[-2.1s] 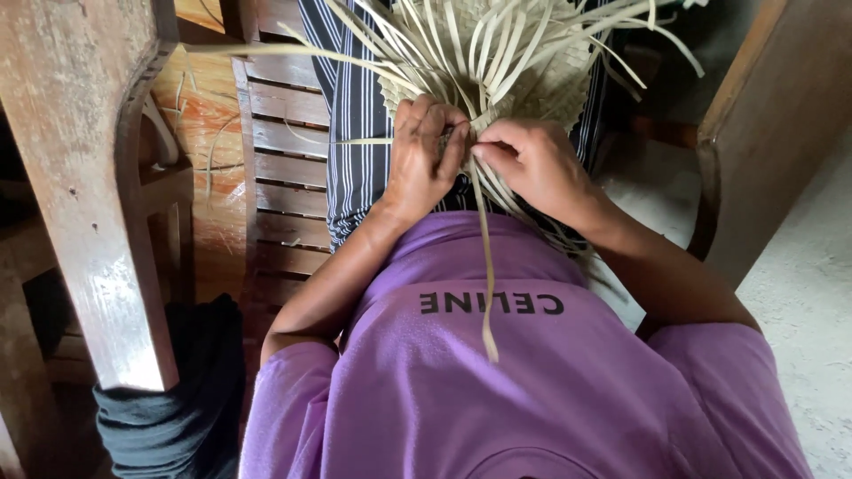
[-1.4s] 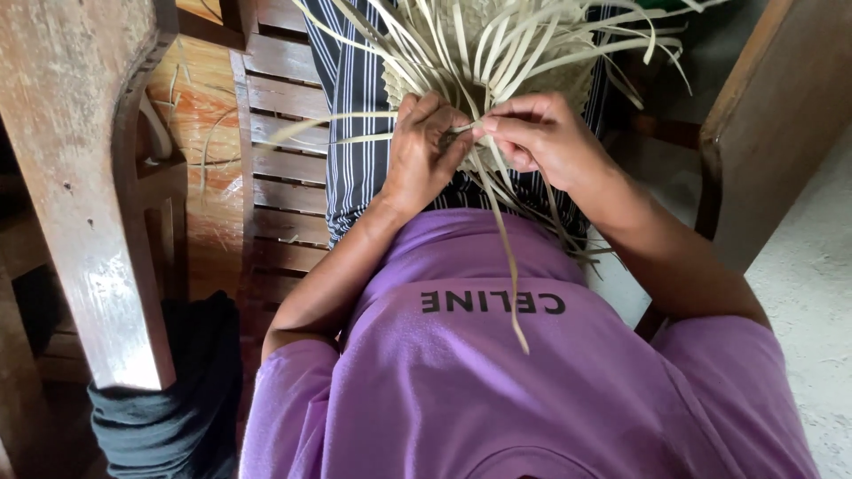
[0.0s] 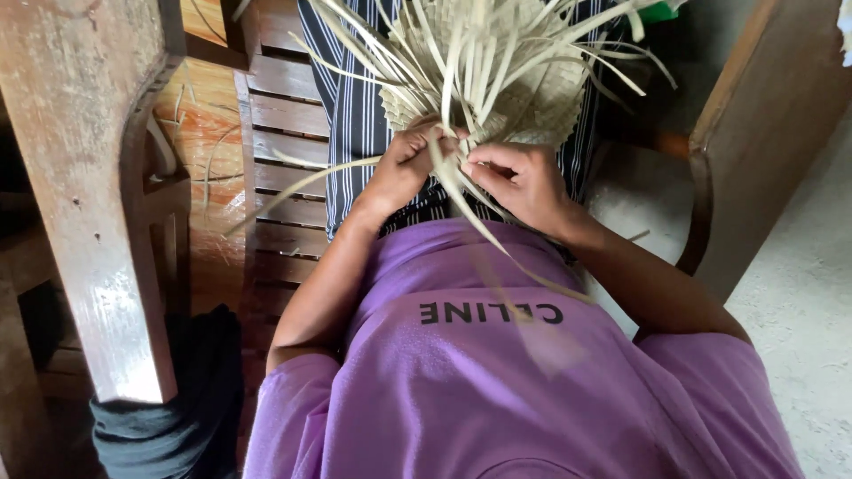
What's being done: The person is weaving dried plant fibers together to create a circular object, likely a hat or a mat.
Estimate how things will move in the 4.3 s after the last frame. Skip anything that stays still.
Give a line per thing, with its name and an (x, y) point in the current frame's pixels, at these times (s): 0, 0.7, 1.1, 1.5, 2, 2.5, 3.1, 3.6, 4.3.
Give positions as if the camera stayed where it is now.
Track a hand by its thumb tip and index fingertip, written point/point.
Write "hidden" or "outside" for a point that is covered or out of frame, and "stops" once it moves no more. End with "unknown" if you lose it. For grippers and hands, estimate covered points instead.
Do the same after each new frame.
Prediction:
round woven straw piece with loose strands: (482, 85) (490, 91) (487, 82) (483, 85) (486, 85) (492, 88) (499, 89) (492, 91) (488, 86)
left hand: (457, 140)/(461, 154) (487, 145)/(482, 147) (484, 157)/(487, 153) (479, 151)/(482, 149) (486, 155)/(486, 153) (483, 142)/(480, 162) (493, 111)/(471, 159) (497, 117)/(481, 133) (474, 111)/(476, 127)
right hand: (467, 164)/(461, 162) (488, 153)/(482, 152) (481, 104)/(471, 97) (486, 132)/(472, 115) (479, 121)/(485, 131) (482, 177)/(468, 161) (578, 219)/(527, 209) (499, 149)/(503, 116) (478, 148)/(475, 127)

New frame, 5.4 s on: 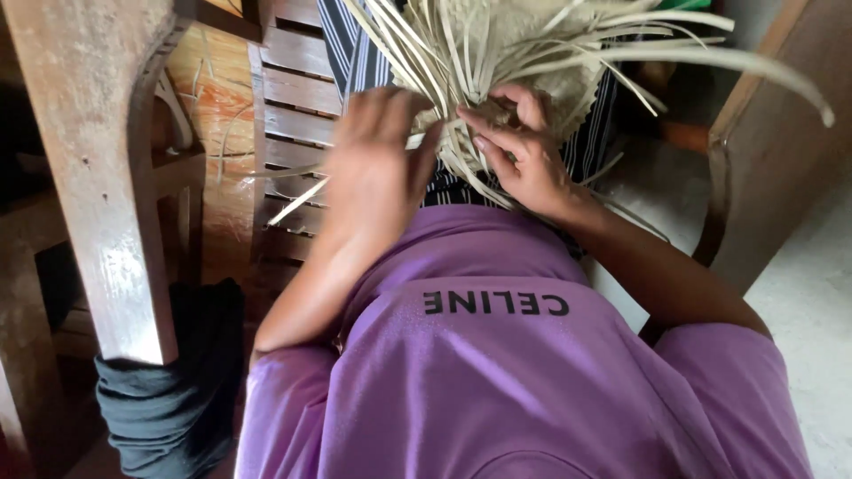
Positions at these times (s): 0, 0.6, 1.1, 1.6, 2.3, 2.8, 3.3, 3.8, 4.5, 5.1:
round woven straw piece with loose strands: (490, 69) (498, 75) (512, 66) (500, 52) (495, 54) (485, 50) (482, 43) (470, 44) (469, 50) (474, 57)
left hand: (438, 126)/(420, 106) (448, 128)/(440, 131) (493, 96)/(492, 100) (453, 77)/(449, 83) (465, 70)/(443, 95) (469, 75)/(461, 84) (456, 75)/(441, 88) (434, 90)/(433, 102) (440, 102)/(450, 95) (439, 97)/(440, 100)
right hand: (479, 135)/(467, 109) (478, 151)/(475, 109) (503, 105)/(500, 68) (491, 94)/(492, 68) (492, 94)/(504, 55) (472, 110)/(487, 64) (478, 106)/(477, 96) (461, 90)/(453, 71) (459, 100)/(453, 94) (460, 109)/(454, 98)

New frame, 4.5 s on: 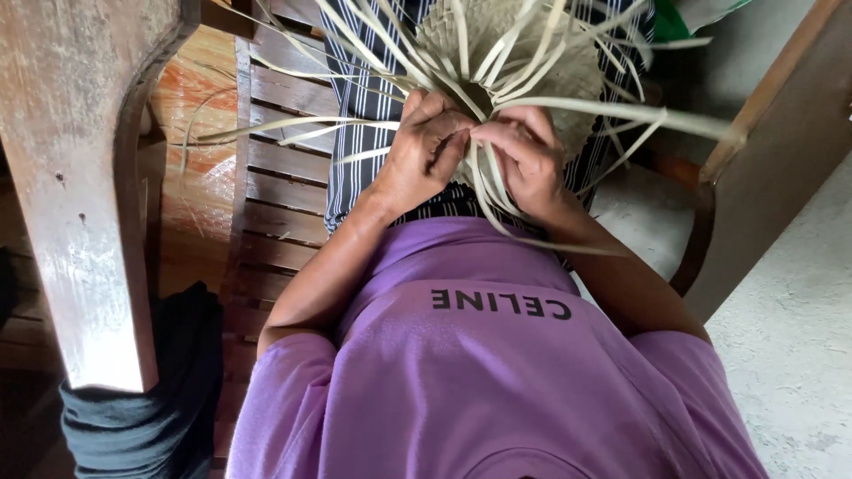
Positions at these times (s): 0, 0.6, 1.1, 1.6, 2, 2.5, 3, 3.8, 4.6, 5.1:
left hand: (464, 135)/(475, 130) (463, 130)/(464, 133) (467, 132)/(462, 133) (466, 128)/(468, 130) (445, 113)/(457, 134) (462, 120)/(468, 129) (461, 135)/(468, 135) (477, 151)/(484, 147) (480, 139)/(473, 166) (421, 59)/(440, 70)
right hand: (482, 134)/(476, 127) (477, 139)/(477, 131) (473, 116)/(468, 106) (468, 115)/(464, 104) (479, 148)/(470, 146) (480, 163)/(473, 162) (482, 169)/(475, 169) (502, 135)/(494, 126) (481, 174)/(478, 161) (487, 169)/(457, 177)

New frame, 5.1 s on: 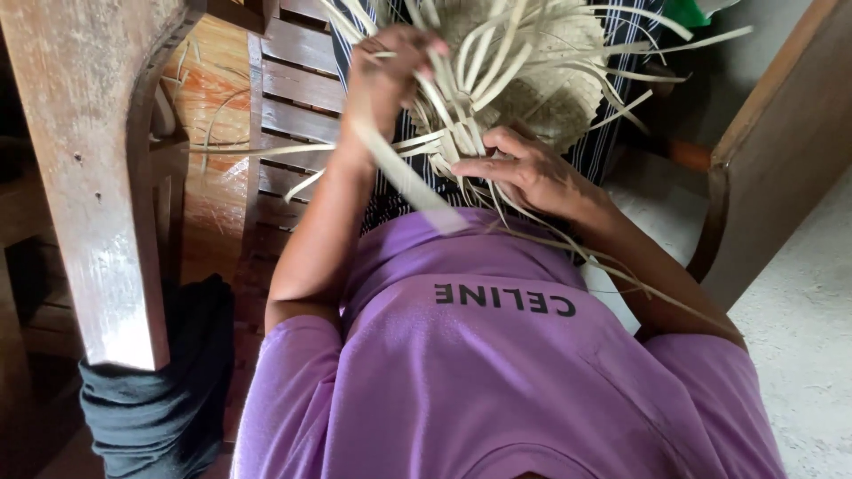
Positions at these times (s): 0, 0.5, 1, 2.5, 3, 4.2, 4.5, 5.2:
left hand: (419, 43)/(438, 53) (480, 120)/(460, 121) (501, 92)/(497, 93) (409, 186)/(397, 154) (456, 120)/(439, 126) (468, 107)/(464, 120) (476, 124)/(469, 131) (460, 131)/(459, 138)
right hand: (490, 157)/(460, 164) (508, 161)/(460, 176) (569, 177)/(533, 154) (494, 134)/(461, 105) (489, 143)/(496, 119) (524, 111)/(525, 90) (513, 132)/(505, 136) (492, 138)/(492, 119)

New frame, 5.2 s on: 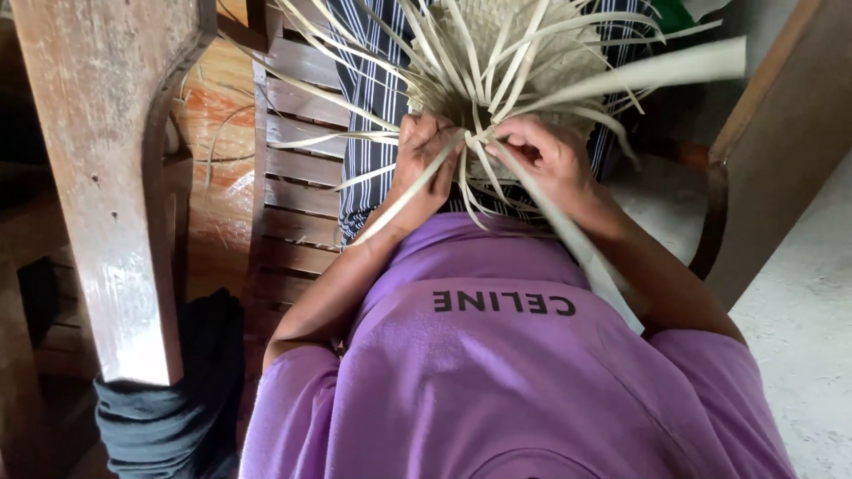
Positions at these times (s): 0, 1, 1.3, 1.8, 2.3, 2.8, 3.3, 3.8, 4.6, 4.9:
round woven straw piece with loose strands: (503, 90) (503, 91) (508, 94) (510, 96) (511, 97) (504, 84) (506, 86) (515, 93) (524, 85) (521, 83)
left hand: (462, 137)/(461, 143) (464, 145)/(470, 146) (461, 145)/(465, 145) (466, 141)/(466, 145) (472, 153)/(470, 152) (469, 145)/(470, 150) (455, 142)/(463, 153) (474, 149)/(474, 156) (482, 146)/(475, 158) (471, 156)/(492, 149)
right hand: (492, 142)/(492, 124) (490, 146)/(475, 145) (488, 154)/(471, 145) (487, 160)/(471, 154) (494, 157)/(485, 157) (481, 136)/(479, 135) (485, 149)/(474, 151) (493, 158)/(487, 156) (510, 128)/(536, 110) (495, 152)/(499, 123)

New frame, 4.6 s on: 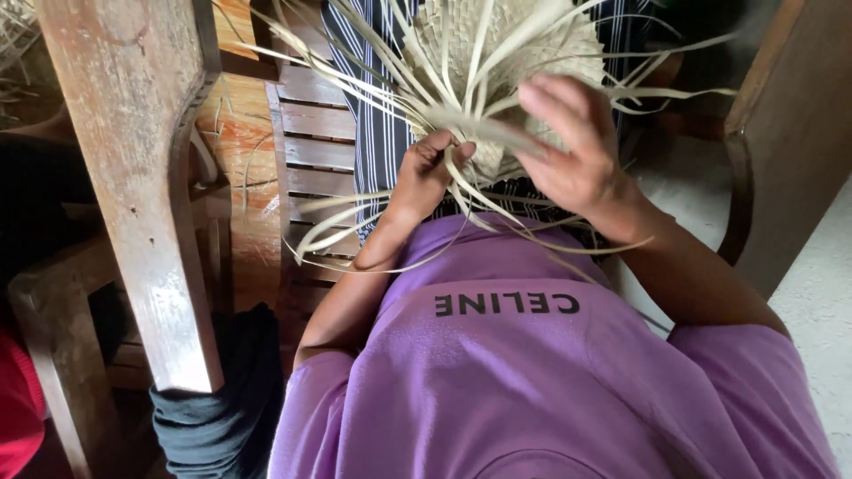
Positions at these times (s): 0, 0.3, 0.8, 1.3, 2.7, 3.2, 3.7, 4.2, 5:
round woven straw piece with loose strands: (503, 82) (504, 81) (506, 81) (505, 113) (525, 55) (527, 56) (534, 63) (533, 71) (531, 71)
left hand: (473, 147)/(469, 159) (465, 158)/(484, 149) (483, 100)/(464, 105) (481, 80)/(473, 89) (487, 46)/(464, 79) (493, 73)/(488, 78) (489, 58)/(480, 91) (461, 31)/(471, 60) (453, 68)/(445, 57)
right hand: (493, 126)/(510, 107) (485, 151)/(485, 123) (478, 184)/(466, 171) (603, 262)/(576, 230) (457, 129)/(459, 133) (477, 53)/(478, 29) (540, 30)/(532, 17) (498, 99)/(487, 72) (489, 107)/(475, 81)

